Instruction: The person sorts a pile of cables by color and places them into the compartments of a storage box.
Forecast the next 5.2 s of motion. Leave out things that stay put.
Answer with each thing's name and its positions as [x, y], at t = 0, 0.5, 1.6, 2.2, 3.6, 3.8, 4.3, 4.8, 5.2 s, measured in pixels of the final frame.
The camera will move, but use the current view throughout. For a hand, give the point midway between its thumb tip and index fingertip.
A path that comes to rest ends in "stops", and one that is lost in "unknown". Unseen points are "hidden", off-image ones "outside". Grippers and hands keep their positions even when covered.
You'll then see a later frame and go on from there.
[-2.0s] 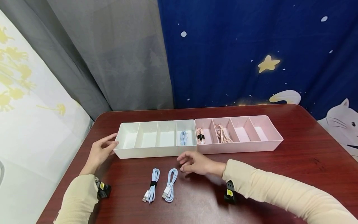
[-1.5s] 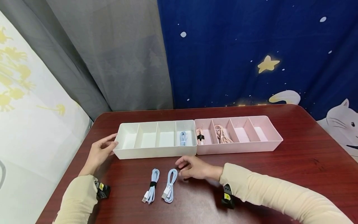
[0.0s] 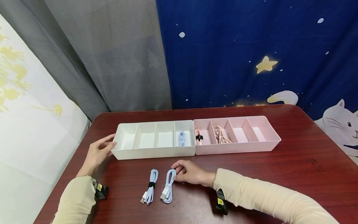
coiled light blue cable: [168, 186] [168, 186] [168, 186] [170, 186] [173, 185] [172, 185] [172, 186] [173, 185] [175, 182]
right hand: [170, 176] [168, 176] [167, 174] [168, 174] [170, 172] [170, 172] [169, 172] [170, 170] [172, 168]

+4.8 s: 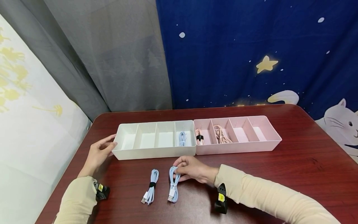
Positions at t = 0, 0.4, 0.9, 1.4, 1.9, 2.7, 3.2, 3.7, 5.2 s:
coiled light blue cable: [174, 185] [176, 182] [179, 178] [176, 174] [173, 168] [169, 158] [170, 149] [168, 141] [166, 132]
right hand: [171, 170] [173, 168] [176, 165] [172, 160] [169, 155] [165, 144] [165, 137] [163, 129] [161, 122]

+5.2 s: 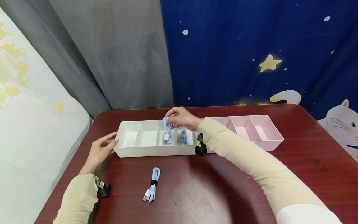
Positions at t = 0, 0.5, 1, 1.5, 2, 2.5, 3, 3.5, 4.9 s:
coiled light blue cable: [168, 131] [165, 133] [164, 134] [164, 137] stops
right hand: [163, 120] [160, 123] [158, 124] [158, 127] [156, 128] stops

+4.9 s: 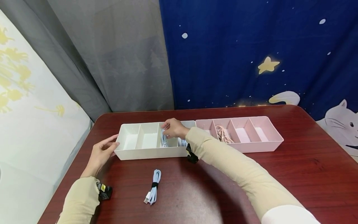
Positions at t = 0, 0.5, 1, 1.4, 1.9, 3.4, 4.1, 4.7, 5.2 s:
right hand: [159, 132] [160, 131] [159, 132] [159, 135] [159, 138] [154, 167] [155, 173] stops

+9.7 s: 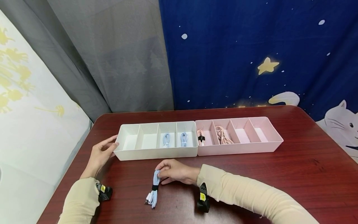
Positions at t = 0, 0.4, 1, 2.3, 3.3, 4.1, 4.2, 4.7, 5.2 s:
light blue cable with black strap: [154, 189] [154, 189] [154, 188] [153, 185] [154, 183] [152, 178] [152, 178] [151, 174] [149, 169]
right hand: [153, 175] [153, 175] [150, 174] [151, 173] [150, 170] [149, 166] [148, 166] [147, 162] [145, 157]

